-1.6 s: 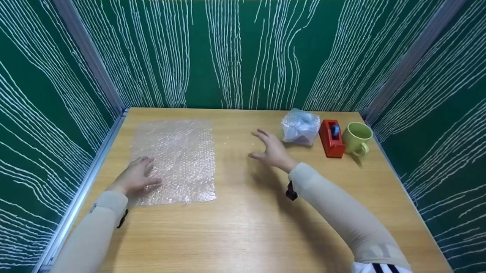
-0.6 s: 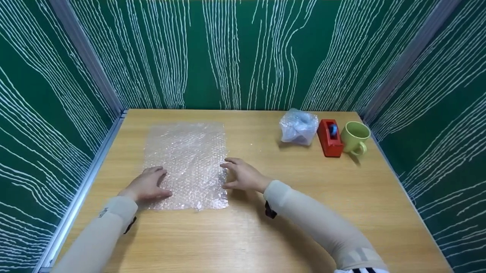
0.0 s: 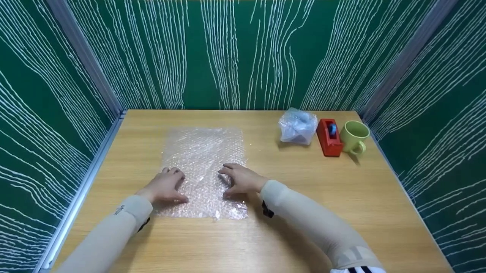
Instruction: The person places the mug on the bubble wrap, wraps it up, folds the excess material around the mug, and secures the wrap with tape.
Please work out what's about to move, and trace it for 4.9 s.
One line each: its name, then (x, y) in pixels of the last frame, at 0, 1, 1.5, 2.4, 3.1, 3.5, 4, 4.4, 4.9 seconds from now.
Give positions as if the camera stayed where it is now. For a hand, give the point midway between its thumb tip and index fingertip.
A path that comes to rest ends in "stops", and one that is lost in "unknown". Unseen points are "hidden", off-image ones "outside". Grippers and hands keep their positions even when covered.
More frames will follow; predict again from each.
clear bubble wrap sheet: (204, 171) (223, 179) (234, 182) (238, 183) stops
left hand: (196, 187) (210, 173) (219, 173) (223, 173) stops
right hand: (231, 182) (253, 192) (265, 197) (279, 174) (299, 153) (316, 143) (335, 138) (347, 137) (363, 138)

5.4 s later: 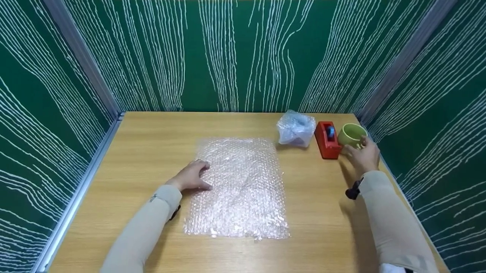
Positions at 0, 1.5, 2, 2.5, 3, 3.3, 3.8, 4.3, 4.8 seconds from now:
light green mug: (352, 137) (353, 142) (354, 143) (355, 143) (356, 143) (360, 141) (360, 135) (348, 127) (327, 123)
right hand: (362, 139) (368, 148) (371, 143) (368, 140) (368, 139) (372, 135) (373, 129) (360, 122) (340, 119)

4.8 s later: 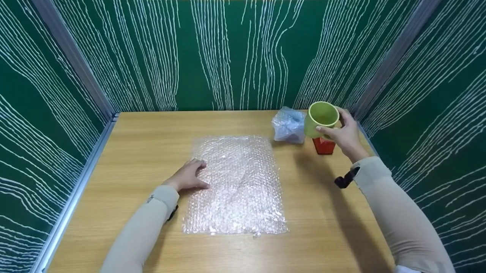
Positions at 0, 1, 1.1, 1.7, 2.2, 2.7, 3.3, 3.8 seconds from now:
light green mug: (321, 119) (277, 138) (274, 140) (252, 152) (238, 160) (237, 164) stops
left hand: (218, 174) (218, 174) (218, 174) (218, 174) (218, 174) (218, 174) (214, 166) (206, 152)
right hand: (333, 115) (290, 134) (286, 136) (265, 149) (252, 156) (251, 160) stops

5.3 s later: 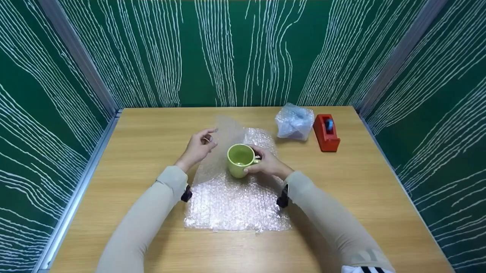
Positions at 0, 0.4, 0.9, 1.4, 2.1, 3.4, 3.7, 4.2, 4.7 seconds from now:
left hand: (227, 135) (238, 144) (245, 152) (244, 159) (242, 146) stops
right hand: (254, 157) (254, 157) (260, 145) (258, 155) (254, 166) (273, 194) (280, 206) (284, 213) (281, 207)

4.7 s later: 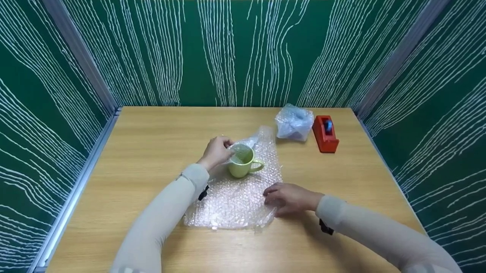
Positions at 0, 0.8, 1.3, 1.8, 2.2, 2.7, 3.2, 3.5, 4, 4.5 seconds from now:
clear bubble wrap sheet: (238, 184) (235, 181) (231, 175) (233, 170) stops
right hand: (280, 207) (273, 176) (269, 160) (261, 150) (257, 148) (258, 146) (255, 148) (250, 159) (248, 164) (250, 168)

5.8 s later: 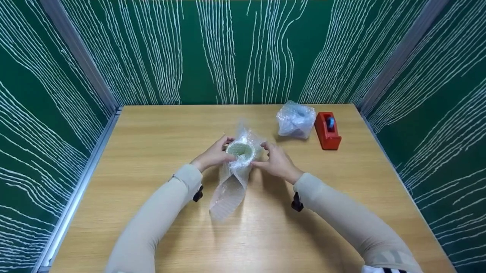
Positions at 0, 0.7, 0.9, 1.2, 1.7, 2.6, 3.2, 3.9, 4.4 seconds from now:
left hand: (246, 148) (247, 148) (247, 148) (248, 148) (249, 150) (251, 151) (253, 151) (258, 153) (258, 157)
right hand: (265, 153) (260, 151) (261, 150) (261, 145) (259, 145) (258, 144) (258, 147) (260, 152) (264, 147)

